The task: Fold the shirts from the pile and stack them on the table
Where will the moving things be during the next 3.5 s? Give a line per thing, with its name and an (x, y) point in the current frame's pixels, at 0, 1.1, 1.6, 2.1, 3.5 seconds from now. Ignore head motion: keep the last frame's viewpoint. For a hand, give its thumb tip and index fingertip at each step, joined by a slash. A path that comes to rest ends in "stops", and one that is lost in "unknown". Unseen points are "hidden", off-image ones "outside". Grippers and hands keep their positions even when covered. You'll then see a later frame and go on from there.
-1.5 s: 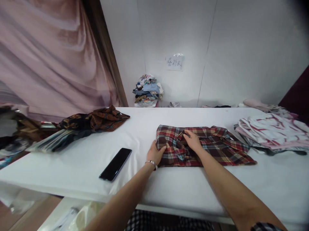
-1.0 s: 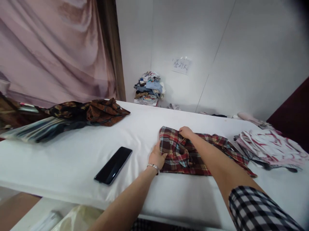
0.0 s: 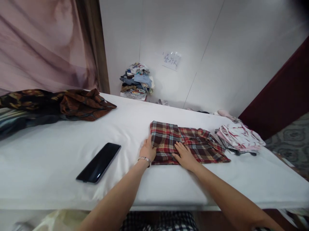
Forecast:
red plaid shirt: (187, 144) (184, 146) (178, 148) (196, 143) (194, 146)
left hand: (154, 147)/(152, 136) (155, 138)/(153, 140) (147, 141)/(146, 143) (188, 135)/(184, 128) (185, 148)/(182, 142)
right hand: (172, 153)/(173, 144) (164, 143)/(168, 135) (158, 141)/(161, 132) unknown

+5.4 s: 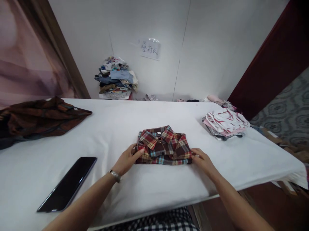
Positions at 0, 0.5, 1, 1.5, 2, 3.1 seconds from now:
left hand: (143, 150)/(142, 144) (144, 147)/(143, 140) (144, 146)/(142, 137) (139, 146)/(142, 140) (147, 150)/(150, 145) (152, 152)/(161, 147)
right hand: (191, 155)/(188, 151) (182, 154)/(182, 145) (174, 136)/(174, 131) (178, 137)/(175, 138) (175, 141)/(175, 136) (177, 162)/(169, 165)

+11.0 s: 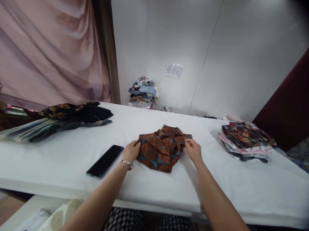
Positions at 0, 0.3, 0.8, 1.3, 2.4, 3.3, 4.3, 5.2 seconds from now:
brown and teal patterned shirt: (163, 148) (161, 148) (159, 147) (163, 145) (168, 148) (166, 141) (166, 142) (177, 150)
left hand: (139, 143)/(141, 146) (139, 143)/(141, 143) (137, 145)/(139, 142) (146, 146)/(147, 141) (160, 143)/(151, 146) (161, 122)/(160, 122) (170, 141)/(171, 143) (167, 165)/(171, 156)
right hand: (184, 142)/(183, 141) (176, 133)/(179, 128) (178, 118)/(177, 122) (190, 134)/(189, 133) (187, 149)/(187, 152) (186, 150)/(185, 153) (190, 149)/(187, 145) unknown

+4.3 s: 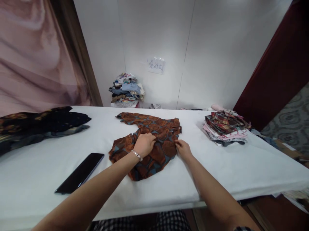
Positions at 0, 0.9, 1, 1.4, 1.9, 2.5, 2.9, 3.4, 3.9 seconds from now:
brown and teal patterned shirt: (149, 142) (160, 149) (160, 148) (156, 146) (152, 151) (152, 151) (152, 149) (157, 154) (156, 114)
left hand: (154, 141)/(155, 142) (151, 166)/(156, 155) (142, 166)/(147, 152) (125, 163)/(122, 169) (110, 190)/(113, 186) (117, 188)/(128, 172) (116, 176)/(126, 172) (128, 192)/(135, 182) (120, 94)/(119, 96)

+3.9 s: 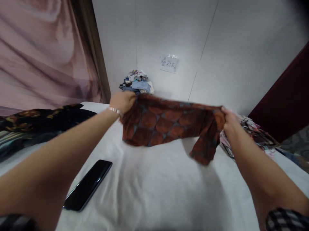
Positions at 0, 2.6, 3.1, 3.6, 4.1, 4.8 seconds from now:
brown and teal patterned shirt: (171, 123) (153, 138) (147, 137) (155, 142) stops
left hand: (134, 98)/(132, 99) (126, 134)/(129, 134) (123, 141)/(118, 137) (117, 155)/(119, 148) (111, 162)/(115, 157) (136, 150)/(135, 145)

